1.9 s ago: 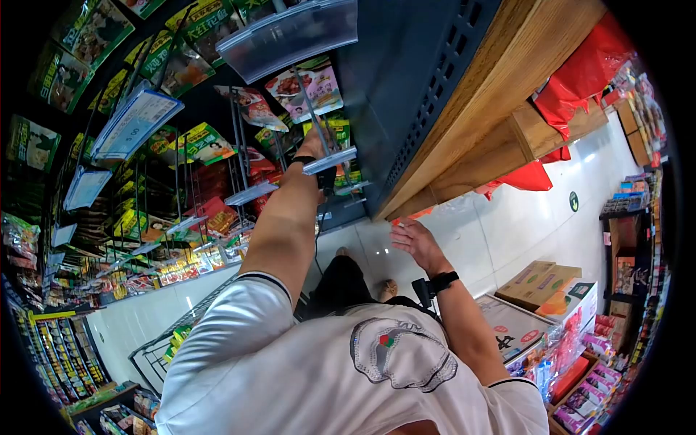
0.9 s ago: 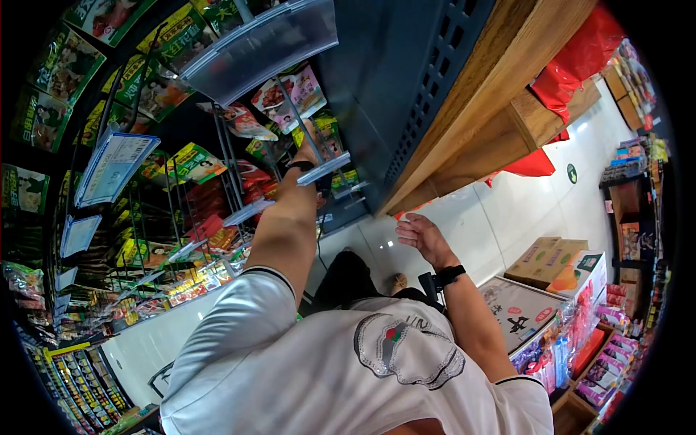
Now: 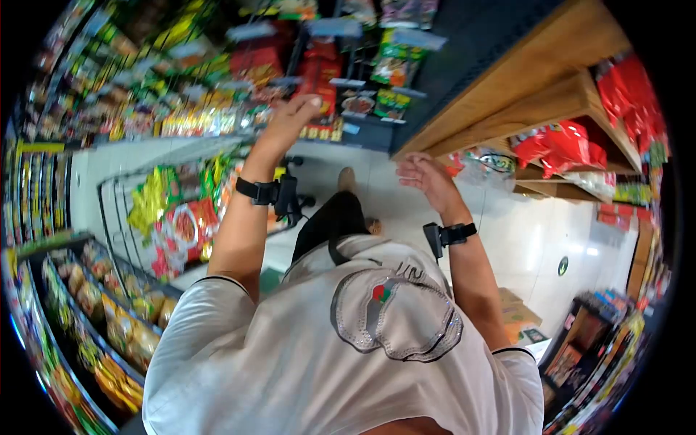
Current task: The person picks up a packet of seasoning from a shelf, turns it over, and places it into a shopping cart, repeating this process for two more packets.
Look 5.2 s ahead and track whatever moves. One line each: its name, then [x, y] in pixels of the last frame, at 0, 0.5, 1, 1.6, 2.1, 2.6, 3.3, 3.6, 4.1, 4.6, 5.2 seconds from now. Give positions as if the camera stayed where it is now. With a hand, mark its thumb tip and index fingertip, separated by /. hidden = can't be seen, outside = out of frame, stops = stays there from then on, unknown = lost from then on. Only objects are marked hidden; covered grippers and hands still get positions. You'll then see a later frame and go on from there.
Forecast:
green and yellow seasoning packet: hidden [263, 199] [263, 205] [279, 162] [358, 148] [344, 146] [368, 133] [376, 128] [395, 111] [399, 102] [399, 100]
left hand: [316, 102]/[319, 100] [222, 212]/[226, 212] [251, 203]/[243, 207] [253, 160]/[255, 168] [327, 143]/[331, 149] [342, 133]/[373, 124] [358, 128]/[361, 132] [367, 123]/[362, 121] [385, 106]/[383, 101] [391, 100]/[388, 99] [391, 94]/[386, 98]
right hand: [419, 159]/[407, 157] [378, 165]/[368, 167] [389, 170]/[379, 170] [347, 165]/[342, 156] [384, 163]/[379, 157] [355, 197]/[345, 177] [386, 165]/[386, 151] [406, 164]/[407, 155] [410, 149]/[409, 142] [410, 151]/[410, 146] [405, 116]/[404, 110]

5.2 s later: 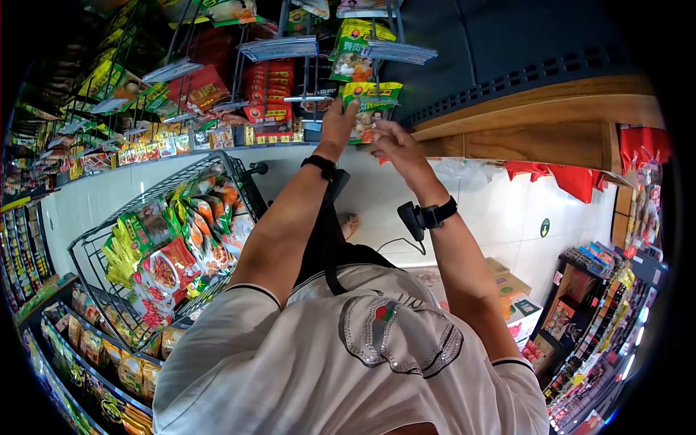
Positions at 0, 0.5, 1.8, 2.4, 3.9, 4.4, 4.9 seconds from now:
green and yellow seasoning packet: [367, 111] [369, 105] [355, 97] stops
green and yellow seasoning packet: hidden hidden hidden hidden [344, 190] [311, 202] [315, 203]
left hand: [357, 103]/[351, 107] [358, 90]/[350, 100] [193, 241]/[195, 244] [192, 255]/[195, 260] [321, 205]/[313, 184] [303, 195]/[317, 184] [306, 200]/[334, 200]
right hand: [377, 137]/[375, 125] [375, 131]/[374, 122] [341, 204]/[336, 201] [337, 210]/[332, 208] [368, 213]/[359, 201] [334, 250]/[326, 221] [321, 259]/[313, 235]

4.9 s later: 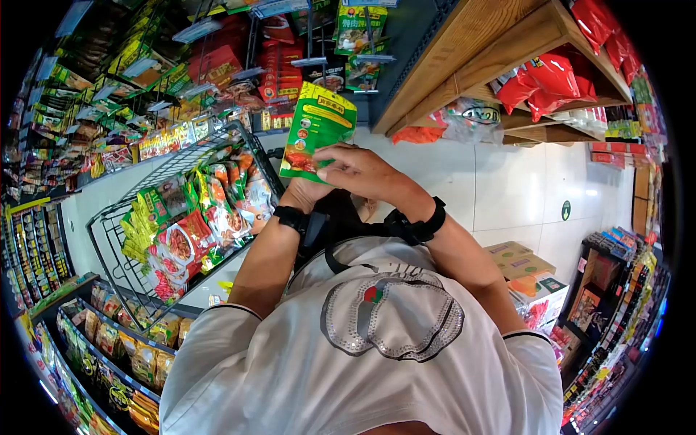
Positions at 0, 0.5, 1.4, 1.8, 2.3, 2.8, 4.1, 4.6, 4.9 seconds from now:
green and yellow seasoning packet: [318, 134] [334, 122] [367, 86] [369, 86] [371, 81] [366, 82] [372, 82] [370, 72] [361, 72]
left hand: [312, 139]/[338, 138] [325, 118]/[327, 118] [357, 75]/[355, 74] [359, 72]/[356, 74] [358, 64]/[360, 64] [358, 60]/[358, 68] [358, 57]/[360, 56] [353, 45]/[353, 44] [346, 77]/[343, 74]
right hand: [322, 175]/[315, 158] [366, 142]/[365, 137] [384, 136]/[382, 134] [384, 124]/[382, 119] [370, 61]/[370, 47] [363, 64]/[366, 52] [363, 66]/[369, 49] [361, 61]/[366, 43] [358, 62]/[358, 42]

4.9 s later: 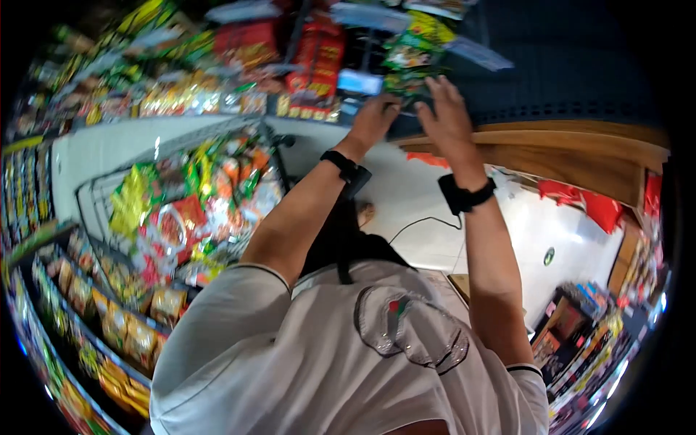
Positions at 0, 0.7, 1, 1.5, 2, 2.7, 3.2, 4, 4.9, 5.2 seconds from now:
green and yellow seasoning packet: hidden hidden hidden [197, 180] [254, 161] [364, 132] [418, 159] [408, 159] [394, 113] [406, 110]
left hand: [398, 107]/[394, 99] [234, 186]/[211, 184] [230, 187]/[220, 183] [199, 207]/[196, 211] [217, 245]/[219, 249] [348, 227]/[351, 191] [385, 217]/[381, 191] [404, 173]/[406, 165] [396, 100]/[393, 94] [403, 97]/[402, 92]
right hand: [423, 103]/[430, 79] [390, 188]/[388, 165] [393, 195]/[392, 174] [374, 197]/[372, 174] [326, 205]/[318, 186] [451, 193]/[433, 172] [466, 190]/[451, 193] [457, 175]/[438, 176] [446, 114]/[450, 94] [445, 108]/[448, 88]

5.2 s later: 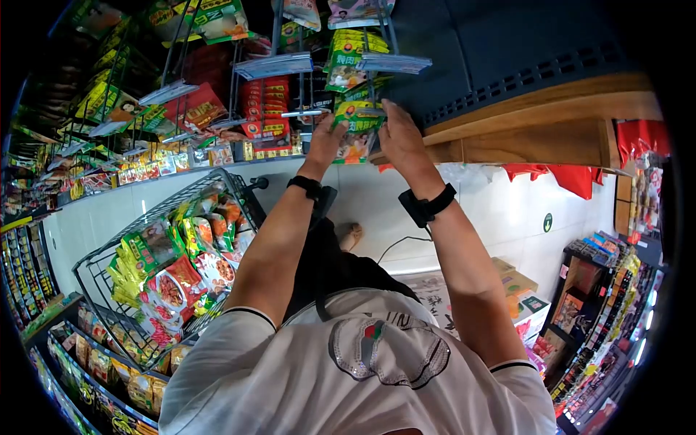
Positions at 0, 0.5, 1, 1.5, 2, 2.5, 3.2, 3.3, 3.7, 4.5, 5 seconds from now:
green and yellow seasoning packet: [357, 130] [366, 123] [366, 103] [353, 99] stops
green and yellow seasoning packet: hidden hidden hidden hidden [202, 236] [205, 232] [254, 253] [282, 246] [340, 215] [311, 214] [361, 193]
left hand: [346, 121]/[346, 115] [352, 113]/[355, 111] [350, 94]/[348, 93] [321, 169]/[318, 166] [213, 245]/[198, 248] [213, 244]/[207, 241] [256, 298]/[242, 285] [281, 294]/[273, 279] [302, 279]/[292, 257] [288, 238]/[309, 218] [360, 235]/[343, 202]
right hand: [385, 123]/[384, 101] [377, 119]/[382, 94] [374, 115]/[381, 92] [380, 181]/[374, 160] [362, 221]/[355, 216] [368, 235]/[362, 228] [284, 261]/[267, 261] [297, 245]/[278, 244] [364, 213]/[345, 209] [372, 266]/[348, 250] [365, 215]/[356, 205]

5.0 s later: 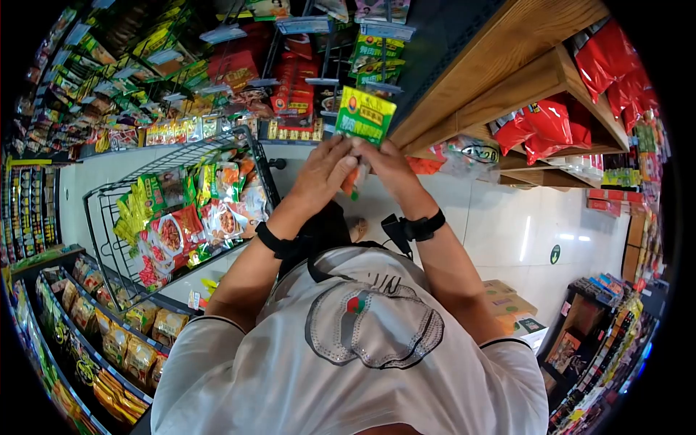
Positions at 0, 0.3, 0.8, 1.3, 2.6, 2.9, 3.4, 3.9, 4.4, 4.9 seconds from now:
green and yellow seasoning packet: [360, 139] [358, 153] [356, 121] [375, 110] [375, 101] [373, 91] [369, 96] stops
left hand: [350, 159]/[342, 137] [342, 125]/[345, 122] [349, 99]/[347, 98] [364, 88]/[360, 86] [362, 80]/[366, 86] [363, 74]/[364, 78] [348, 110]/[345, 105] [224, 174]/[220, 174] [218, 147]/[215, 148] [214, 154]/[216, 152]
right hand: [357, 143]/[352, 143] [373, 144]/[363, 145] [383, 128]/[384, 124] [395, 102]/[393, 91] [367, 89]/[378, 77] [367, 86]/[379, 67] [365, 110]/[372, 91] [370, 157]/[373, 143] [381, 177]/[382, 162] [380, 173]/[384, 160]

